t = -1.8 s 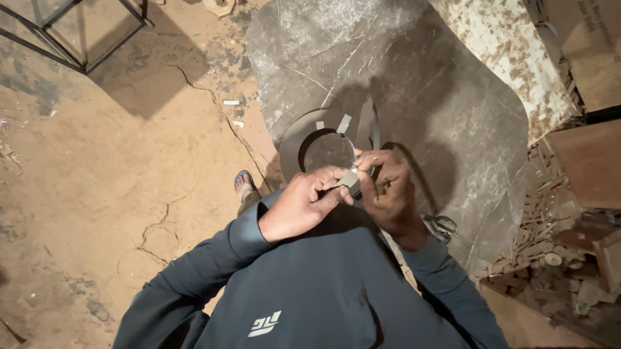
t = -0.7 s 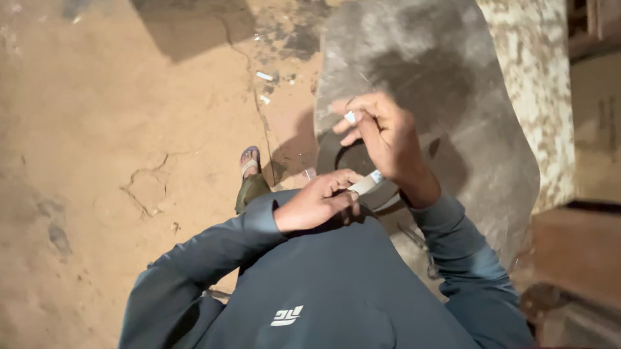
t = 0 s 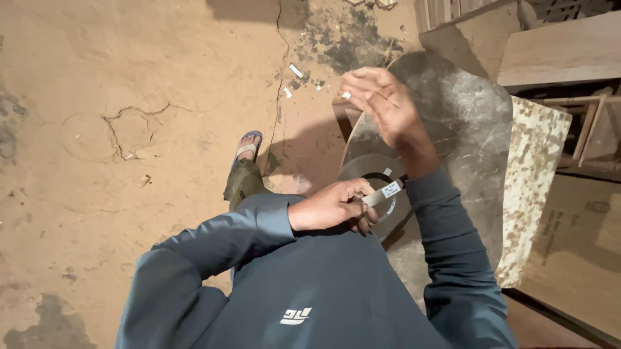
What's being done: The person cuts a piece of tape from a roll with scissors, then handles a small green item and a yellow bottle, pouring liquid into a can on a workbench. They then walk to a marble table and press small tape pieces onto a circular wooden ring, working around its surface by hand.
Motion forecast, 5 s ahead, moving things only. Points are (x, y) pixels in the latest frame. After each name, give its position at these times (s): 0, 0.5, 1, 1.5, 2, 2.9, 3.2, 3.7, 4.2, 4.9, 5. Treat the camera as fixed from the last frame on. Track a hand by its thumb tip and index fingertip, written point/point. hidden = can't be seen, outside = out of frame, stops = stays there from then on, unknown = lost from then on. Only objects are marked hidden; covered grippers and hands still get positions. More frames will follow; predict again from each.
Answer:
roll of grey-brown edge banding tape: (378, 196) (391, 200) (424, 220) (425, 223) (424, 222) (427, 223) (423, 220) (427, 221) (425, 221) stops
small white sticker scrap: hidden hidden hidden hidden hidden hidden hidden hidden (426, 240) (442, 243) (440, 243)
left hand: (364, 208)/(374, 205) (377, 216)/(388, 215) (408, 247)/(417, 249) (407, 254)/(412, 257) (405, 254)/(410, 262) (403, 251)/(409, 253) (402, 249)/(407, 252) (403, 248)/(408, 250) stops
right hand: (368, 91)/(361, 79) (421, 168)/(432, 166) (429, 248)/(439, 244) (425, 253)/(435, 251) (418, 251)/(430, 250) (416, 258)/(434, 262) (417, 252)/(434, 260) (420, 253)/(433, 248) (416, 252)/(429, 253) (440, 250)/(457, 252) (439, 249)/(450, 247)

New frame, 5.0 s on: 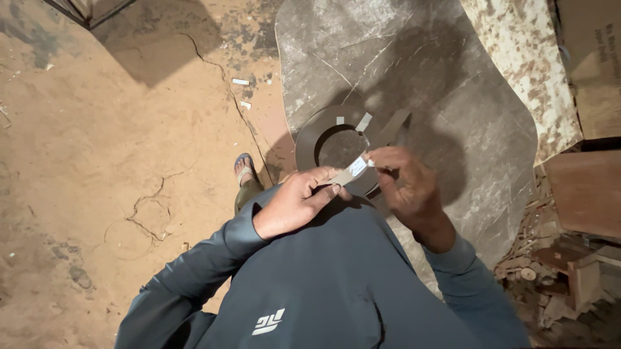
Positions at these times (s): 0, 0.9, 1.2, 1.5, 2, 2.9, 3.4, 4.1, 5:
roll of grey-brown edge banding tape: (343, 150) (350, 164) (340, 161) (333, 144) (339, 139) (343, 148) (338, 146) (339, 156) (358, 155)
small white sticker scrap: (371, 163) (230, 76) hidden hidden hidden hidden hidden hidden hidden
left hand: (336, 188)/(349, 184) (318, 180)/(332, 169) (296, 172)/(307, 156) (296, 166)/(306, 161) (309, 170)/(317, 166) (311, 171)/(319, 164) (307, 171)/(316, 164) (308, 177)/(316, 171) (294, 100)/(284, 65)
right hand: (375, 168)/(380, 160) (256, 125)/(244, 101) (216, 127)/(187, 98) (296, 157)/(296, 147) (320, 162)/(318, 159) (331, 141)/(342, 131) (315, 153)/(320, 142) (289, 119)/(295, 98) (306, 298)/(313, 297)

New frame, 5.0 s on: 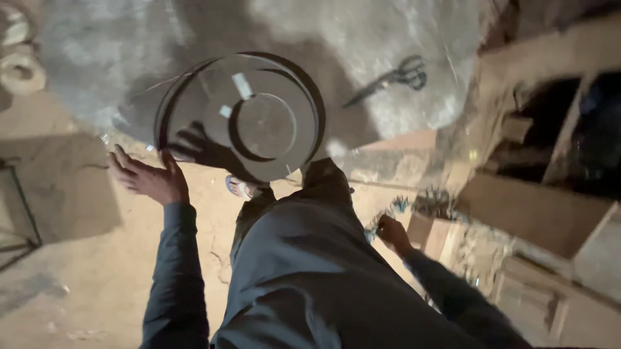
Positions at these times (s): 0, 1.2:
left hand: (167, 144)/(117, 138) (286, 175)/(289, 178)
right hand: (366, 227)/(371, 219) (330, 97)/(309, 117)

